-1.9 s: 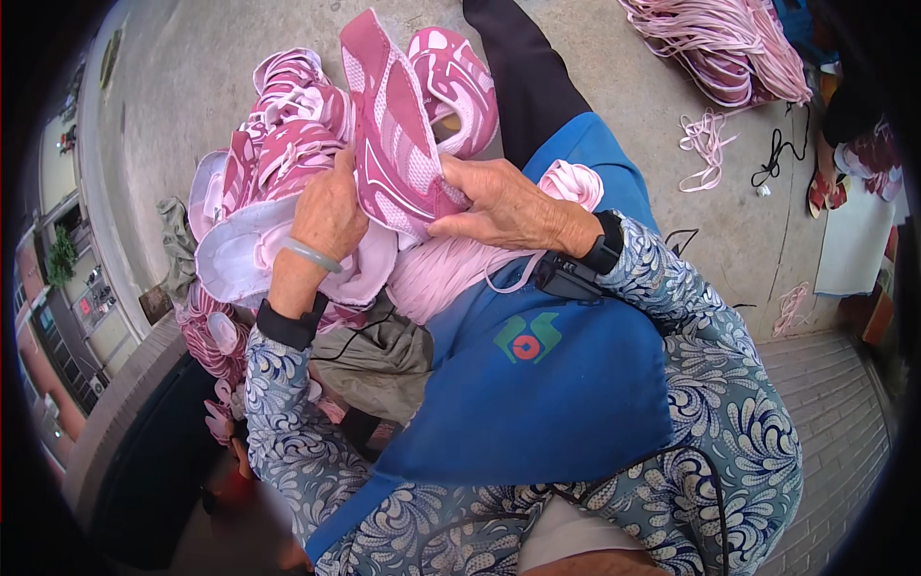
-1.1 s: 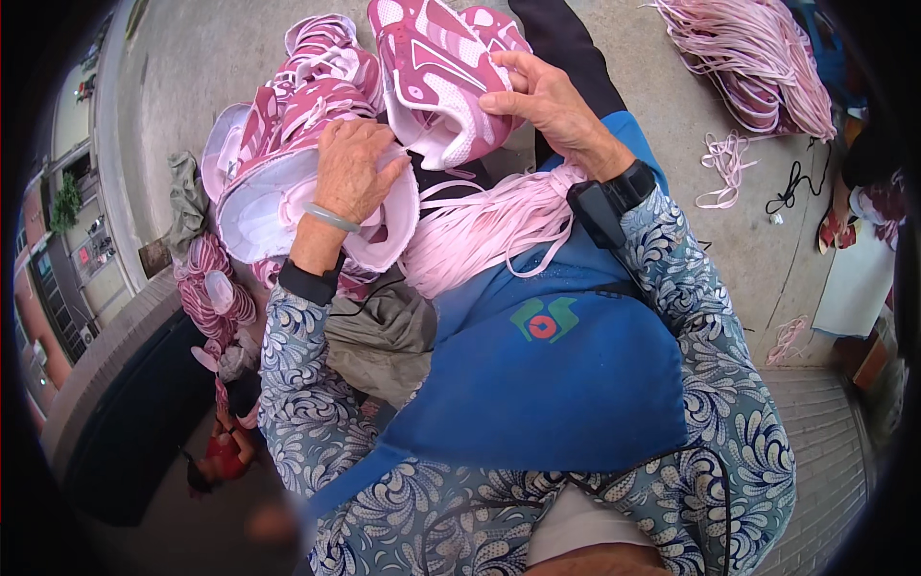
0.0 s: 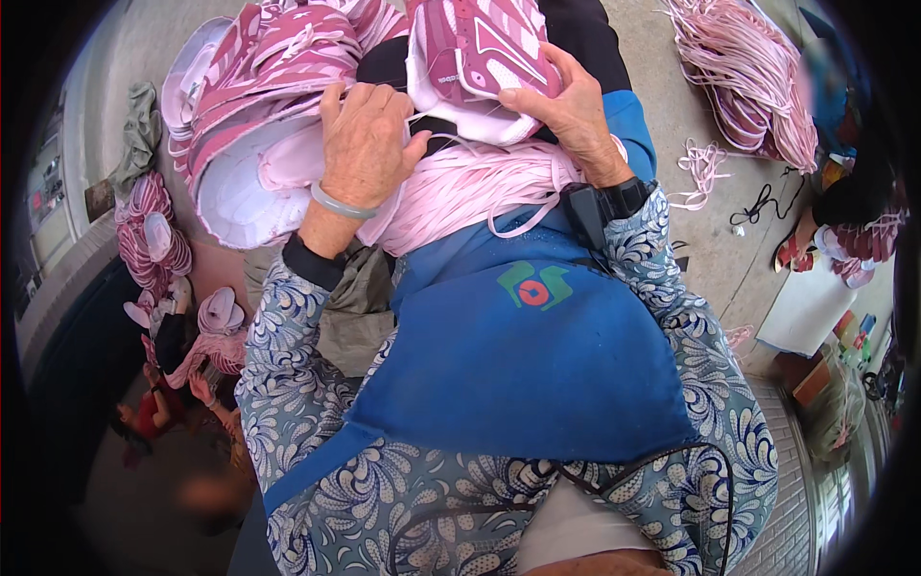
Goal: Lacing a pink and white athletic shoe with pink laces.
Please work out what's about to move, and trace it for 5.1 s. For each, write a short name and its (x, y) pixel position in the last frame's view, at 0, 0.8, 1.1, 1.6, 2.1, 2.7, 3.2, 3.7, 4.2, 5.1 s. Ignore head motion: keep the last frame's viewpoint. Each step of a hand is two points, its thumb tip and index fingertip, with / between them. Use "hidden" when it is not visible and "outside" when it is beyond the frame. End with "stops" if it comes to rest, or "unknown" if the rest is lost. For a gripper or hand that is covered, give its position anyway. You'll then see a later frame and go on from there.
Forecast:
pink and white shoe upper: (478, 60) (495, 56) (493, 62) (503, 56) (445, 38) (488, 22) (512, 20) (500, 19) (512, 21) (545, 70)
left hand: (424, 132)/(411, 113) (449, 108)/(444, 46) (435, 140)/(439, 87) (489, 86)/(491, 104) outside (352, 1)/outside (496, 100)/(486, 24) (499, 96)/(504, 48) (514, 124)/(515, 53) (553, 87)/(543, 19)
right hand: (505, 94)/(534, 50) (533, 91)/(562, 46) (515, 102)/(562, 50) (487, 121)/(533, 79) (485, 141)/(509, 99) (531, 66)/(563, 26) (555, 68)/(570, 38) (515, 43)/(536, 17) (539, 51)/(554, 31) (594, 64)/(603, 61)

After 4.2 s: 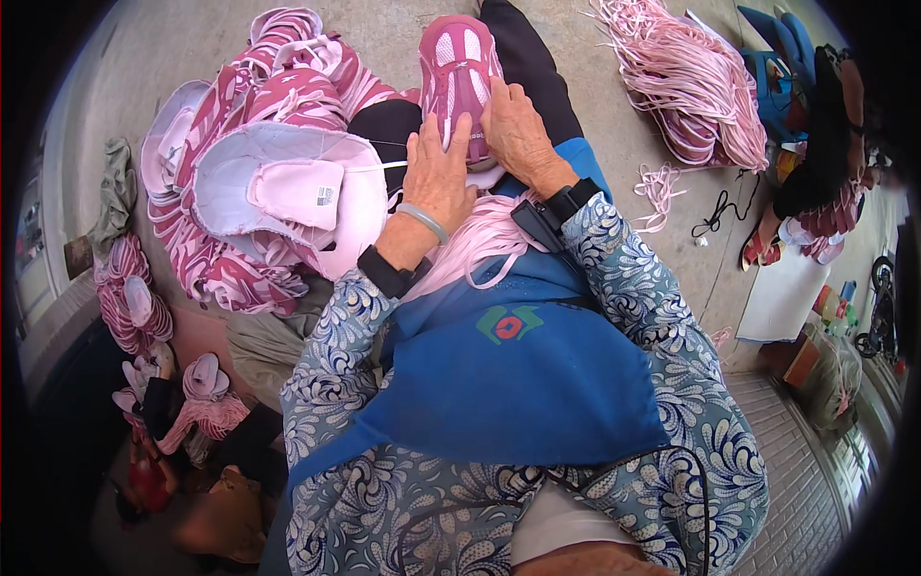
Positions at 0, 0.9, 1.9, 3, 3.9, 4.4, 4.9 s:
pink and white shoe upper: (459, 84) (492, 127) (489, 126) (489, 126) (489, 126) (489, 126) (463, 113)
single pink shoelace: hidden hidden hidden (596, 179) (578, 94) (580, 165) (396, 116)
left hand: (469, 181)/(464, 114) (500, 141)/(486, 80) (480, 167)/(478, 139) (542, 240)/(550, 206) (592, 122)/(604, 146) (460, 74)/(476, 104) (284, 157)/(286, 155)
right hand: (485, 109)/(497, 87) (535, 114)/(544, 110) (591, 169)/(588, 164) (620, 174)/(619, 165) (622, 155)/(595, 115) (686, 186)/(689, 197) (486, 125)/(515, 102)

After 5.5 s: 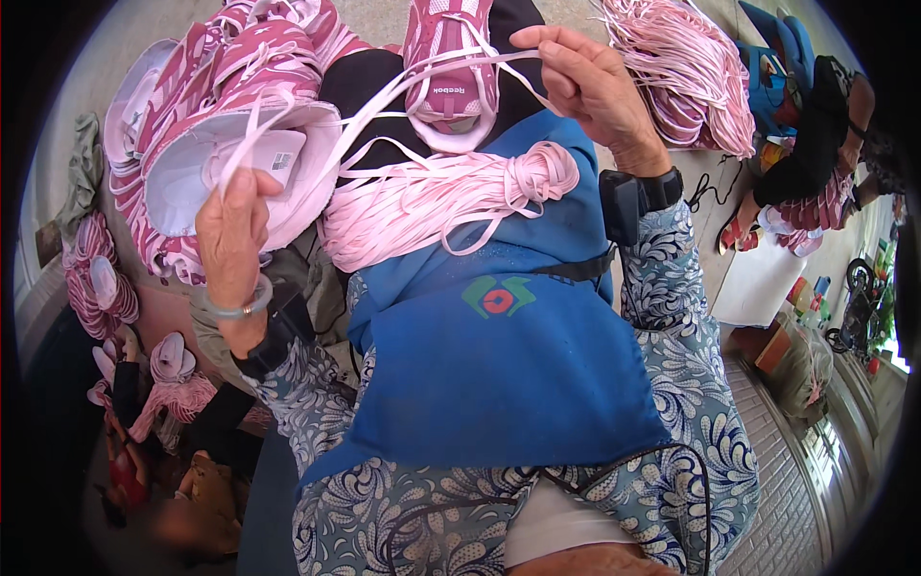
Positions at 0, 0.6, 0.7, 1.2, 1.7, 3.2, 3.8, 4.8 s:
pink and white shoe upper: (452, 65) (467, 70) (468, 72) (449, 78) (449, 78) (473, 62) stops
single pink shoelace: (410, 72) (512, 117) (512, 118) (496, 126) (494, 128) (473, 26) stops
left hand: (235, 179)/(263, 187) (466, 62)/(454, 48) (474, 66)/(461, 51) (364, 95)/(357, 86) (388, 76)/(381, 66) (461, 36)/(442, 41) (465, 41)/(449, 41) (466, 46)/(449, 42)
right hand: (543, 53)/(518, 45) (558, 92)/(555, 91) (561, 97)/(562, 96) (525, 65)/(524, 58) (520, 43)/(520, 49) (498, 29)/(501, 31) stops

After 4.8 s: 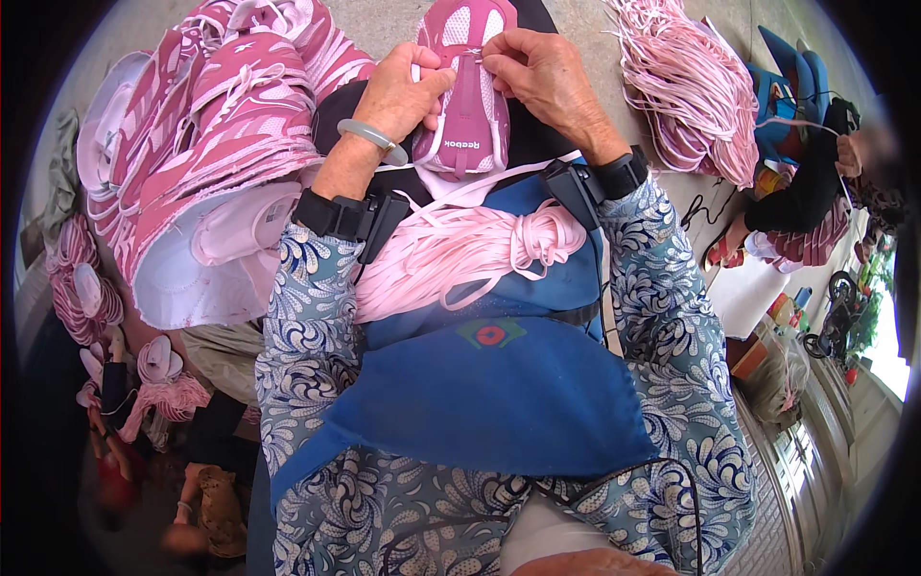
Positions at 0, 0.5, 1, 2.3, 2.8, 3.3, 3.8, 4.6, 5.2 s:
single pink shoelace: (468, 52) (454, 59) (448, 92) (458, 202) (467, 185) (451, 183) (463, 149) stops
left hand: (455, 73)/(436, 66) (456, 73)/(439, 67) (400, 87)/(403, 68) (418, 248)/(444, 218) (394, 240)/(416, 213) (376, 224)/(388, 185) (466, 140)/(464, 117) (461, 158)/(463, 146) (471, 174)/(462, 170)
right hand: (491, 59)/(491, 59) (475, 63)/(471, 54) (473, 62)/(475, 46) (466, 162)/(422, 192) (525, 117)/(446, 136) (517, 119)/(475, 148) (480, 118)/(454, 149) (484, 127)/(451, 141) (491, 135)/(468, 140)

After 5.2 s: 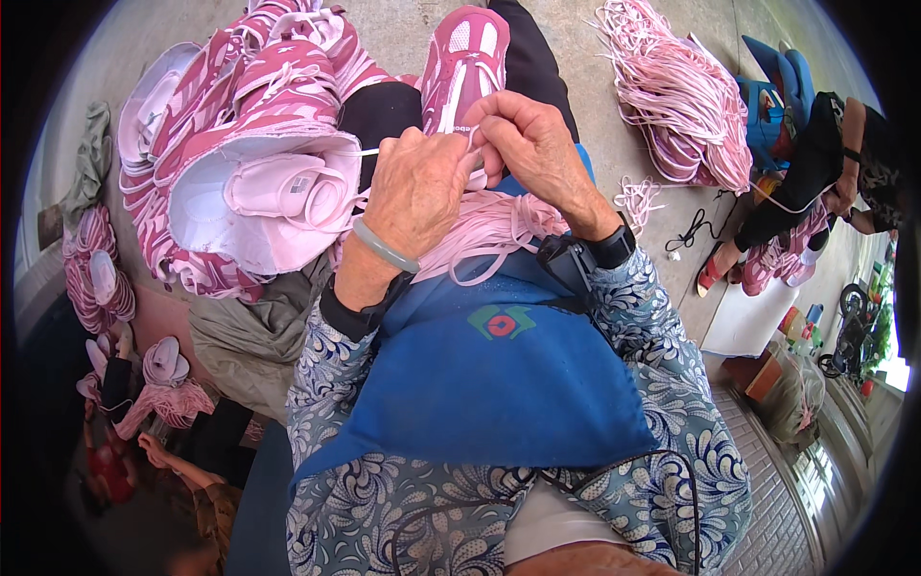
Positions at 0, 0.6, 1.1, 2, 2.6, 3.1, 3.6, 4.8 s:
single pink shoelace: (469, 137) (289, 151) (186, 193) (96, 253) outside (458, 72) (491, 76) (481, 57)
left hand: (472, 157)/(464, 156) (127, 65)/(159, 40) unknown
right hand: (489, 121)/(469, 127) (487, 202)/(495, 175) (492, 224)/(498, 199) (492, 216)/(500, 190) (590, 100)/(602, 11) (484, 104)/(480, 56) (496, 84)/(498, 48) (506, 84)/(513, 63)

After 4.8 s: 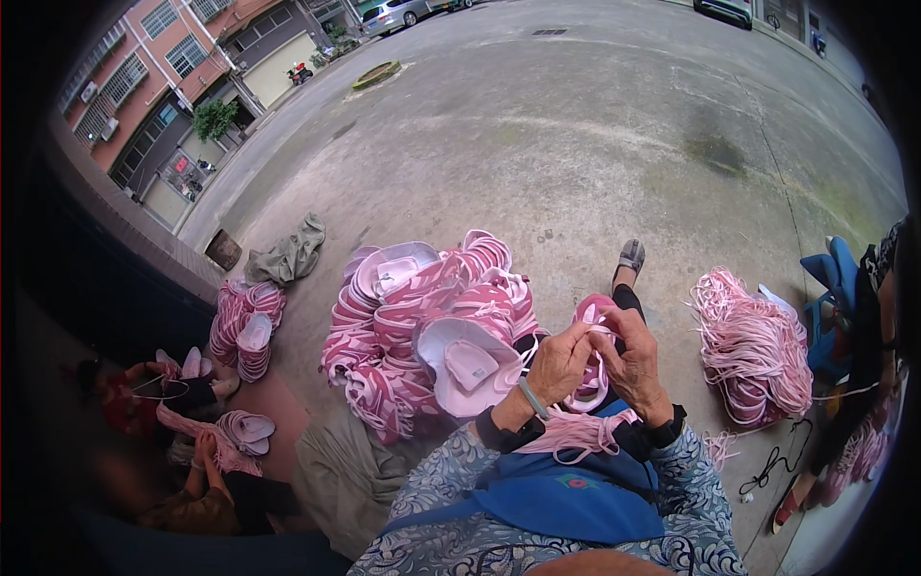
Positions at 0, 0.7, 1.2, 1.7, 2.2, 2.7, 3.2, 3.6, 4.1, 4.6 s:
single pink shoelace: (591, 320) (497, 324) (437, 343) (416, 337) (392, 353) (530, 324) (535, 327) (601, 320) (596, 323) (595, 333)
left hand: (592, 335)/(595, 336) (449, 258)/(476, 254) unknown
right hand: (600, 332)/(603, 322) (625, 332)/(624, 326) (610, 331)/(610, 319) (566, 341)/(566, 328) (513, 360)/(514, 346) (529, 360)/(535, 337) (547, 328)/(549, 327) unknown

